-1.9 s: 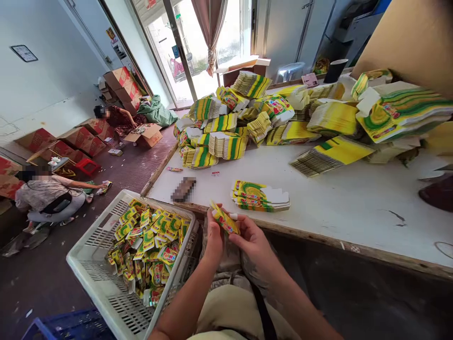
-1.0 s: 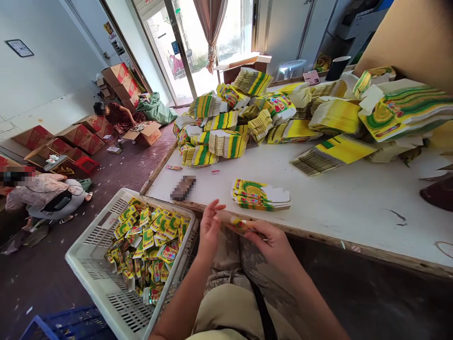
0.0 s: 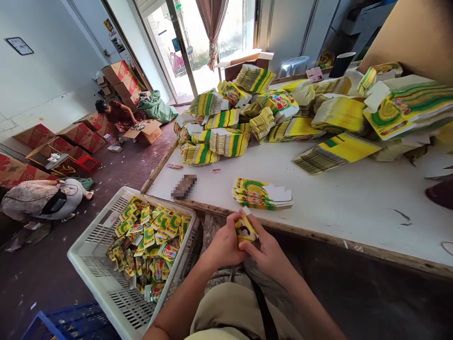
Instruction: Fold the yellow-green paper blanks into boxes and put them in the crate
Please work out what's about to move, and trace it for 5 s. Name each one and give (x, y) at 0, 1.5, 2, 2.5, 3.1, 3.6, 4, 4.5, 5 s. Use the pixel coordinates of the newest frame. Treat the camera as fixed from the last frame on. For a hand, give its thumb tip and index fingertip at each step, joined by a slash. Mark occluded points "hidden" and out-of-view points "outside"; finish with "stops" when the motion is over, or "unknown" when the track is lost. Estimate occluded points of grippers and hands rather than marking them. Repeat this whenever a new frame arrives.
yellow-green paper box blank: (245, 230) (227, 220) hidden hidden hidden hidden hidden hidden hidden
yellow-green paper box blank: (262, 190) (262, 190) (256, 188) (217, 213) (233, 218) (233, 218) (241, 225) (250, 234) (242, 228)
left hand: (246, 248)/(243, 219) (225, 229)/(219, 209) (207, 219)/(201, 207) (204, 206)/(214, 205) (219, 213)/(227, 219) (213, 208)/(217, 207) (241, 245)/(235, 215) (243, 246)/(246, 221) (236, 239)/(233, 217)
right hand: (240, 237)/(237, 214) (234, 225)/(236, 202) (263, 196)/(264, 185) (218, 240)/(222, 213) (233, 228)/(231, 220) (243, 225)/(238, 220) (246, 234)/(242, 222) (246, 230)/(235, 216) (246, 232)/(235, 215)

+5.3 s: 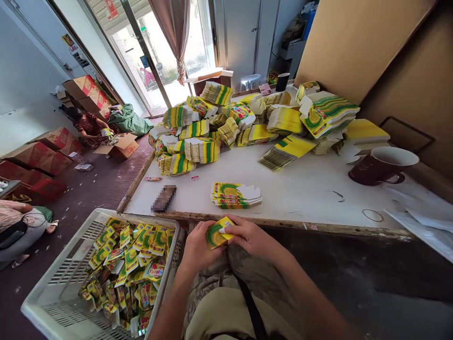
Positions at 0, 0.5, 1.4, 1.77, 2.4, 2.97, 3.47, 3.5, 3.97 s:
yellow-green paper box blank: (236, 193) (236, 193) (226, 192) (214, 203) (208, 218) (215, 213) (217, 227) (218, 228) (228, 234)
left hand: (222, 245)/(218, 225) (220, 242)/(215, 221) (212, 239)/(210, 223) (217, 226)/(216, 213) (194, 216)/(206, 211) (210, 221)/(216, 225) (224, 251)/(213, 215) (225, 251)/(217, 218) (230, 249)/(225, 221)
right hand: (228, 240)/(218, 234) (218, 237)/(216, 217) (236, 199)/(233, 190) (226, 210)/(226, 198) (212, 230)/(212, 220) (224, 216)/(221, 218) (223, 237)/(214, 236) (222, 239)/(212, 235) unknown

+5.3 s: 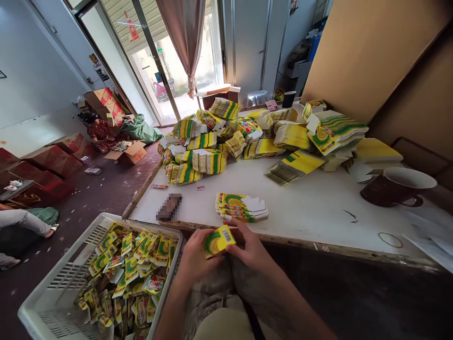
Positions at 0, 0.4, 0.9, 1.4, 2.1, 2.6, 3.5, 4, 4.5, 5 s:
yellow-green paper box blank: (241, 204) (241, 204) (236, 204) (241, 211) (248, 200) (241, 204) (216, 231) (223, 219) (232, 233) (242, 225)
left hand: (218, 253)/(213, 232) (167, 242)/(158, 232) (223, 255)/(220, 238) (225, 262)/(224, 243) (230, 265)/(228, 247) (235, 268)/(233, 250) (194, 229)/(206, 221) (210, 226)/(214, 227) (199, 237)/(203, 219) (235, 254)/(221, 226)
right hand: (225, 245)/(224, 220) (244, 212)/(240, 204) (243, 212)/(242, 203) (243, 212)/(242, 203) (245, 212)/(244, 201) (243, 212)/(239, 201) (216, 248)/(216, 235) (221, 235)/(224, 238) (239, 235)/(232, 234) (237, 234)/(234, 215)

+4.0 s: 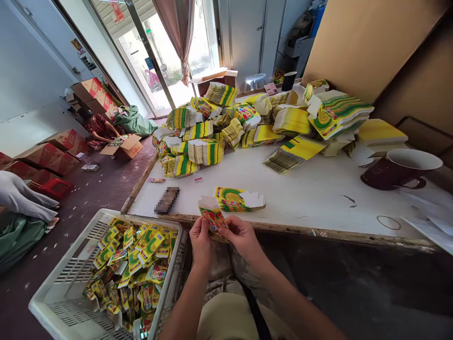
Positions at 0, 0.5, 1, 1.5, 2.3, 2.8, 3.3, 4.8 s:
yellow-green paper box blank: (213, 217) (218, 234) (231, 226) (237, 247) (225, 239) (223, 240) (222, 232) hidden
yellow-green paper box blank: (241, 197) (241, 197) (241, 197) (241, 197) (241, 197) (241, 197) (241, 197) (208, 222)
left hand: (207, 218)/(212, 219) (195, 230)/(200, 212) (233, 244)/(219, 217) (237, 256)/(231, 221) (232, 248)/(223, 222) (226, 246)/(223, 226) (218, 242)/(215, 222) (202, 223)/(207, 220)
right hand: (218, 227)/(222, 230) (236, 225)/(229, 225) (234, 225)/(232, 206) (229, 228)/(220, 221) (226, 240)/(216, 222) (231, 238)/(222, 233) (221, 238)/(220, 217) (213, 237)/(215, 224)

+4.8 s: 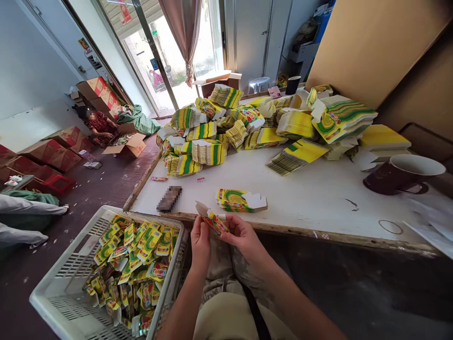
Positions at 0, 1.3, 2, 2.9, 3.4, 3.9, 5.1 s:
yellow-green paper box blank: (212, 220) (230, 235) (219, 233) hidden hidden hidden hidden
yellow-green paper box blank: (241, 198) (241, 198) (241, 198) (233, 198) (210, 219) (208, 225) (217, 233)
left hand: (205, 221)/(210, 218) (235, 248)/(227, 220) (220, 244)/(217, 225) (157, 232)/(146, 225) (209, 224)/(212, 213) (202, 227)/(208, 218) (205, 223)/(209, 223)
right hand: (216, 235)/(218, 223) (226, 228)/(215, 220) (226, 237)/(217, 227) (240, 206)/(239, 197) (222, 226)/(224, 208) (213, 236)/(217, 225) unknown

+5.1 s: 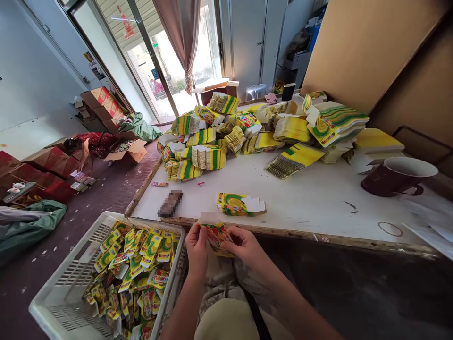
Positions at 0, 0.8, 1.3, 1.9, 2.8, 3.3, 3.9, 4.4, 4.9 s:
yellow-green paper box blank: (217, 236) (224, 234) (232, 237) (222, 236) (181, 258) (158, 271) stops
yellow-green paper box blank: (241, 203) (241, 203) (241, 203) (241, 203) (241, 203) (235, 200) (232, 201) (211, 217) (216, 229)
left hand: (206, 226)/(209, 227) (232, 249)/(220, 226) (234, 252)/(230, 232) (226, 248)/(219, 228) (166, 250)/(158, 237) (216, 253)/(215, 233) (232, 255)/(229, 234) (203, 226)/(212, 215) (212, 233)/(219, 222)

